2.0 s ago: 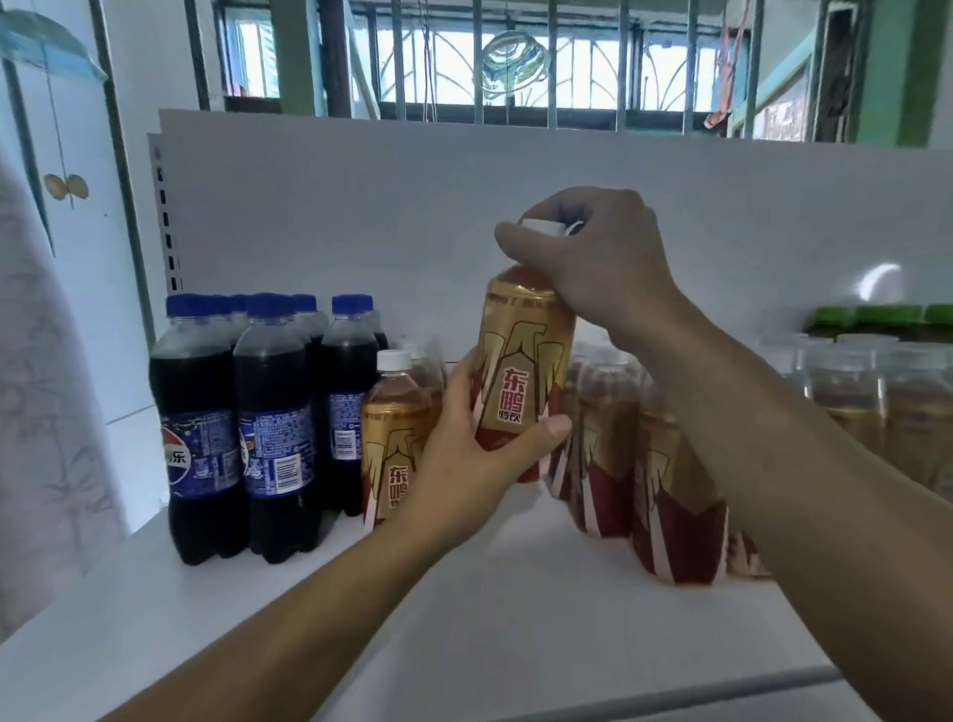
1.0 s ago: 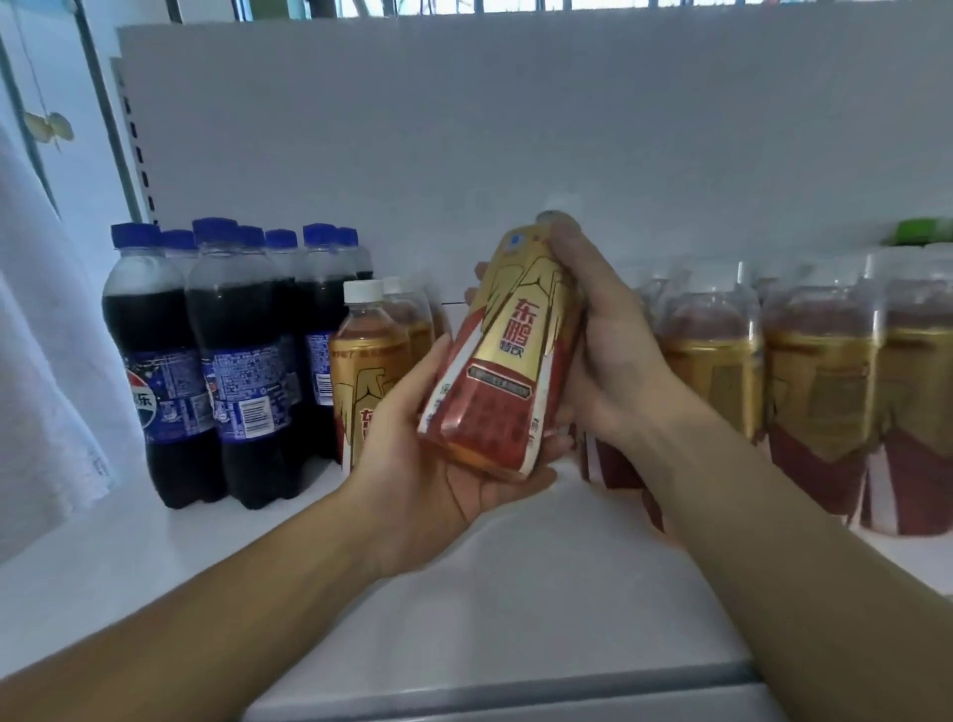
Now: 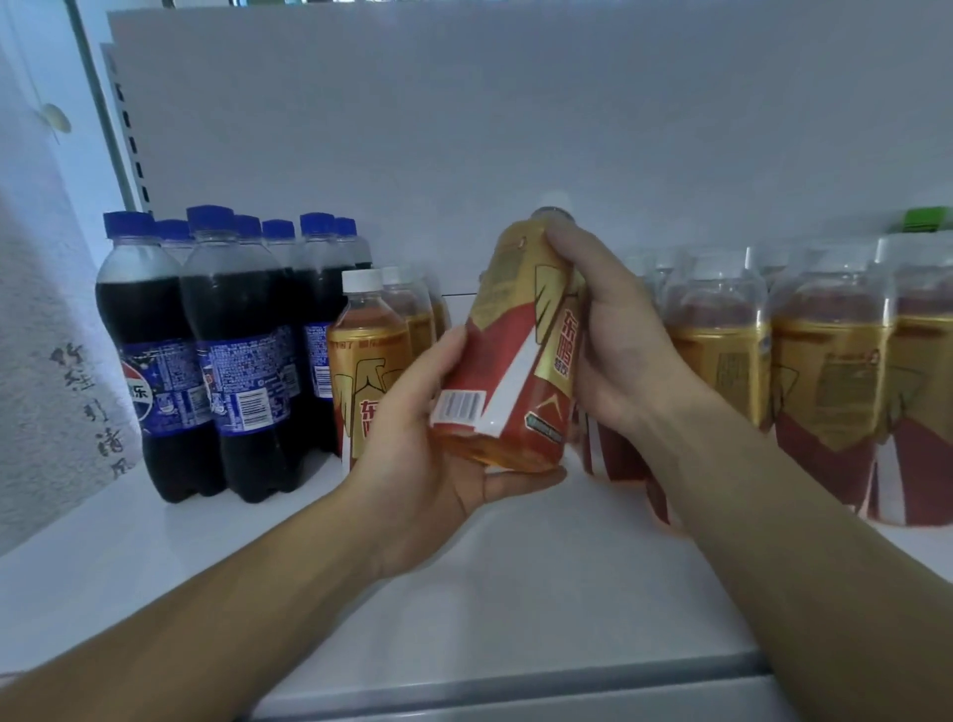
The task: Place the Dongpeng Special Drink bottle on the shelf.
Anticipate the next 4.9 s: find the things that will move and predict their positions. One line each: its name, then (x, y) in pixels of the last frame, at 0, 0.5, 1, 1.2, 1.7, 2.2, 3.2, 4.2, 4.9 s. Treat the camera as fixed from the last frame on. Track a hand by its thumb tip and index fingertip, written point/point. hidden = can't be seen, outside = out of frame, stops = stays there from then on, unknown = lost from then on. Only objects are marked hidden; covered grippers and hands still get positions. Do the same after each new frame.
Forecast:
gold and red Dongpeng drink bottle: (515, 342) (522, 341) (511, 348) (504, 361) (505, 366) (514, 384) (470, 332) (492, 372) (465, 340)
left hand: (471, 331)/(543, 355) (495, 343)/(542, 354) (480, 332)/(526, 341) (462, 329)/(535, 361) (455, 330)/(530, 359) (474, 330)/(553, 360) (536, 411)/(495, 331) (396, 368)/(333, 270) (396, 370)/(343, 283)
right hand: (530, 224)/(507, 247) (528, 237)/(526, 233) (500, 257)/(539, 217) (506, 242)/(517, 237) (510, 260)/(517, 231) (496, 260)/(498, 248) (481, 312)/(469, 229) (477, 402)/(521, 320) (443, 368)/(487, 322)

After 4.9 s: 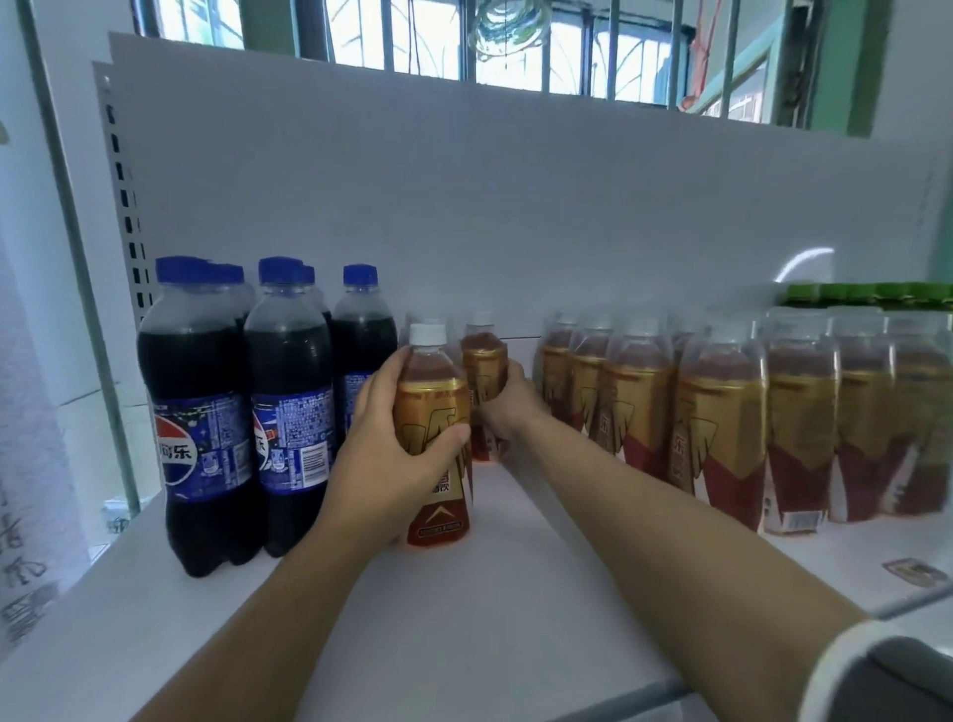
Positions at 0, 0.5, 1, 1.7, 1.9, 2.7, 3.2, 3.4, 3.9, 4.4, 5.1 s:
gold and red Dongpeng drink bottle: (482, 384) (512, 372) stops
gold and red Dongpeng drink bottle: (719, 424) (719, 424) (712, 436) (586, 413) (599, 405) (590, 408) (596, 400) (589, 407) (572, 404) (572, 400) (589, 396)
left hand: (464, 418)/(404, 335) (468, 397)/(411, 308) (639, 432)/(624, 387) (595, 398)/(582, 394) (607, 406)/(589, 407) (562, 390)/(610, 422) (553, 383)/(609, 408) (559, 387)/(592, 410) (553, 384)/(586, 412) (558, 385)/(589, 393) (531, 385)/(575, 388)
right hand: (458, 411)/(492, 367) (571, 327)/(573, 311) (646, 323)/(664, 308) (594, 263)/(539, 281) (594, 271)/(576, 295) (594, 284)/(552, 321) (593, 276)/(539, 312) (582, 289)/(541, 333) (574, 293)/(533, 300) (567, 310)/(538, 299) (566, 310)/(570, 268)

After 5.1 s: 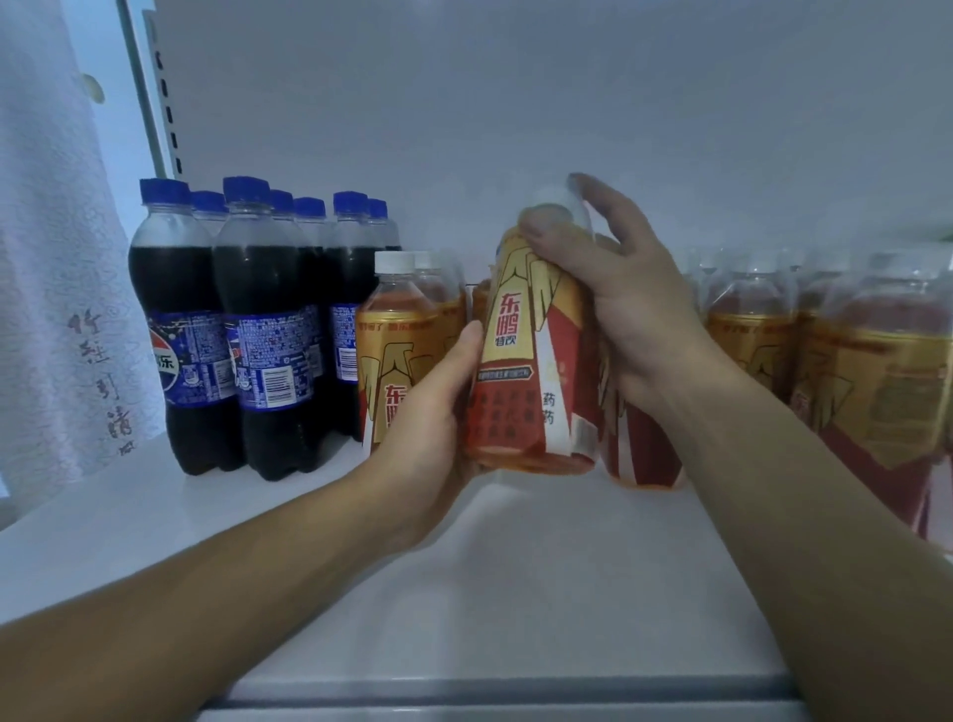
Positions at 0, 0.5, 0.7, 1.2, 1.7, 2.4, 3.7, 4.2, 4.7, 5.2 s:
gold and red Dongpeng drink bottle: (539, 335) (578, 353) (547, 371) (524, 315) (494, 359) (470, 353) (500, 315) stops
gold and red Dongpeng drink bottle: (643, 417) (643, 417) (643, 417) (643, 417) (643, 417) (643, 417) (621, 347) (572, 337) (573, 338) (604, 331)
left hand: (478, 320)/(542, 329) (488, 316)/(573, 363) (561, 374)/(585, 374) (563, 427)/(509, 294) (431, 301)/(392, 224) (412, 308)/(377, 264) (635, 356)/(569, 295) (542, 317)/(601, 342) (552, 334)/(615, 346) (555, 327)/(611, 346)
right hand: (521, 227)/(563, 185) (531, 249)/(488, 267) (517, 263)/(498, 231) (553, 319)/(499, 181) (482, 304)/(503, 237) (471, 385)/(475, 353) (582, 206)/(611, 197) (576, 189)/(537, 241) (615, 195)/(557, 243) (621, 193)/(570, 232)

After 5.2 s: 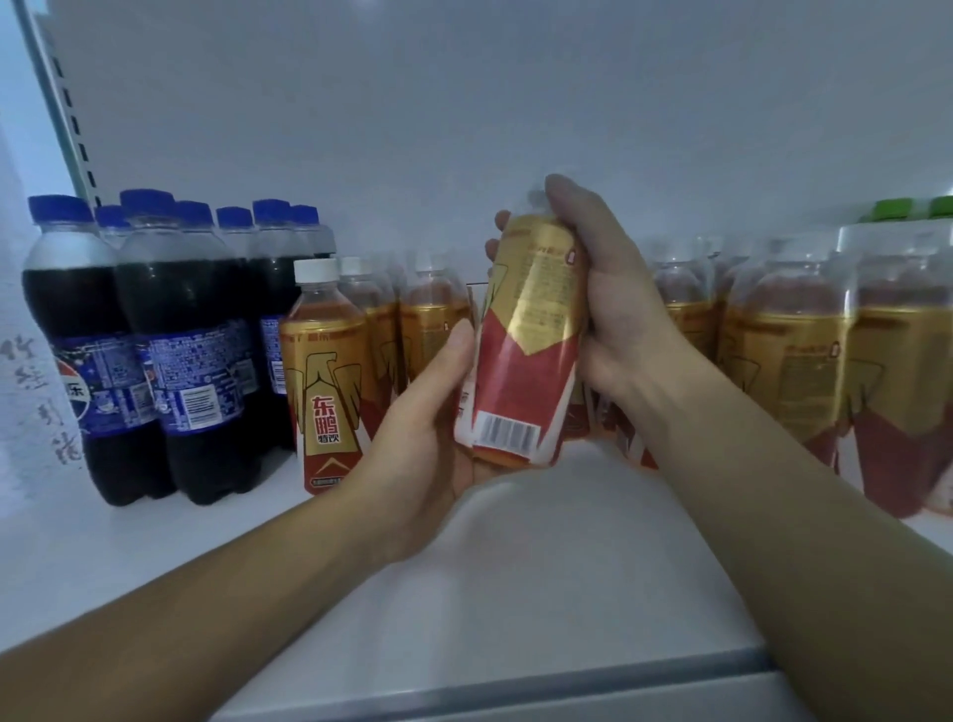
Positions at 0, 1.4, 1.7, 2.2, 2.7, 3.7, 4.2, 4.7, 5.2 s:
gold and red Dongpeng drink bottle: (526, 327) (508, 326) (498, 331) (490, 329) (508, 335) (496, 350) (463, 362) (443, 380) (407, 379)
left hand: (469, 328)/(534, 343) (458, 308)/(524, 332) (449, 335)/(546, 374) (435, 315)/(542, 365) (448, 315)/(540, 346) (539, 413)/(529, 359) (420, 305)/(347, 178) (341, 356)/(295, 277) (342, 360)/(286, 277)
right hand: (526, 190)/(487, 230) (522, 195)/(502, 218) (510, 201)/(469, 235) (497, 217)/(483, 230) (490, 215)/(495, 231) (484, 274)/(456, 222) (447, 333)/(456, 243) (413, 392)/(450, 354) (379, 392)/(418, 357)

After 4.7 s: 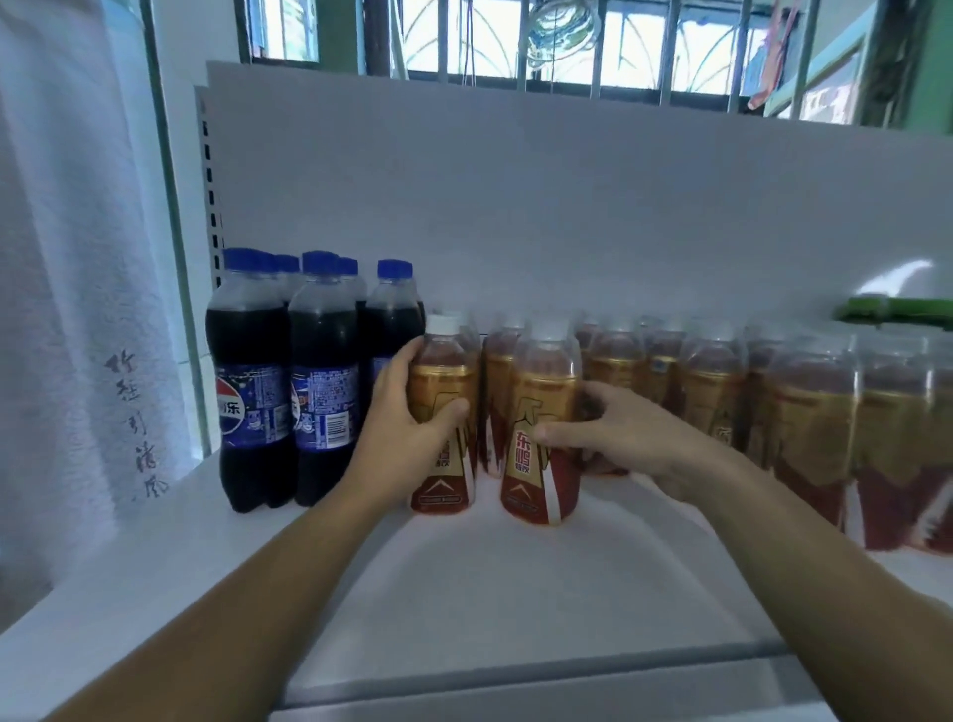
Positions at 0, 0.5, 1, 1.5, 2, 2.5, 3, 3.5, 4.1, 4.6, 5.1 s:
gold and red Dongpeng drink bottle: (543, 421) (512, 419) (521, 407) stops
gold and red Dongpeng drink bottle: (614, 375) (614, 375) (614, 375) (615, 404) (644, 405) (662, 399) (641, 399) (648, 404) (656, 399) (663, 389) (662, 388)
left hand: (462, 396)/(423, 329) (462, 399)/(416, 327) (634, 445)/(623, 384) (649, 442)/(594, 367) (669, 425)/(645, 385) (632, 383)/(658, 400) (596, 376)/(643, 407) (620, 377)/(666, 413) (618, 376)/(657, 399) (608, 373)/(679, 407) (603, 359)/(677, 397)
right hand: (525, 430)/(539, 400) (492, 428)/(515, 400) (604, 335)/(615, 295) (590, 336)/(600, 309) (639, 301)/(629, 293) (680, 293)/(635, 320) (663, 305)/(627, 330) (673, 300)/(620, 325) (670, 294)/(631, 304) (679, 300)/(679, 274) (657, 304)/(683, 274)

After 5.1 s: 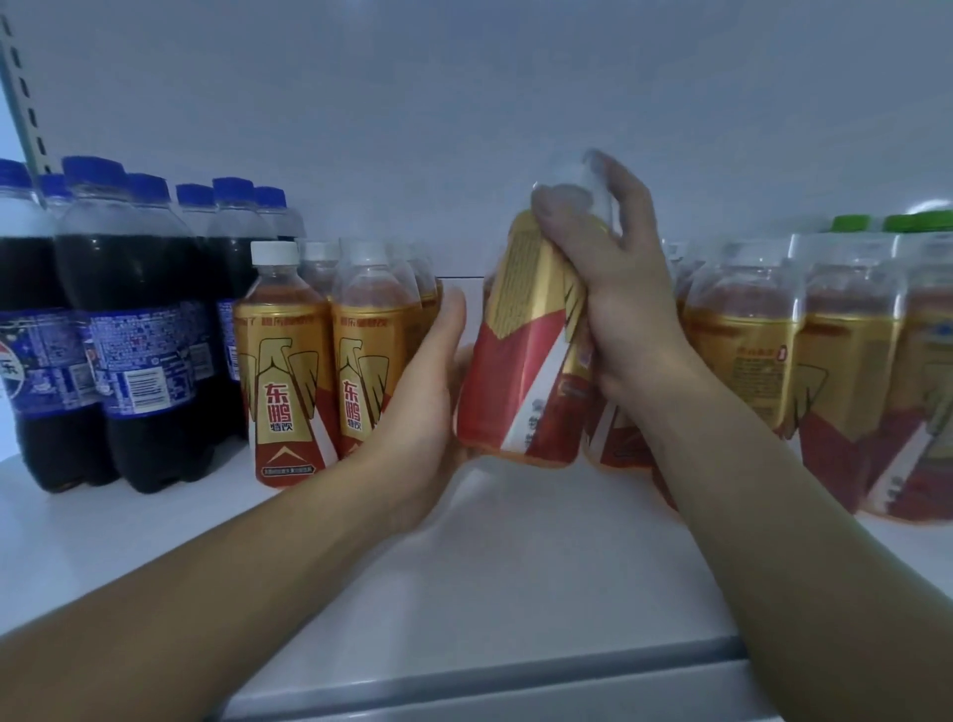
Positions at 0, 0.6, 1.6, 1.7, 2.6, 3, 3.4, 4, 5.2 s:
gold and red Dongpeng drink bottle: (536, 320) (550, 343) (523, 341) (516, 331) (274, 396) (255, 397) stops
gold and red Dongpeng drink bottle: hidden hidden hidden hidden (506, 340) (504, 334) (491, 332) (548, 243) (522, 322)
left hand: (468, 287)/(564, 332) (519, 300)/(613, 361) (550, 421)/(518, 308) (552, 410)/(512, 301) (291, 448)/(241, 321) (259, 448)/(229, 325) (255, 417)/(175, 279) (574, 313)/(525, 249) (478, 307)/(538, 335)
right hand: (525, 205)/(574, 168) (532, 222)/(504, 281) (489, 247)/(495, 196) (558, 167)/(503, 170) (466, 270)/(497, 233) (475, 264)/(501, 237) (458, 244)/(501, 216) outside (536, 196)/(508, 216)

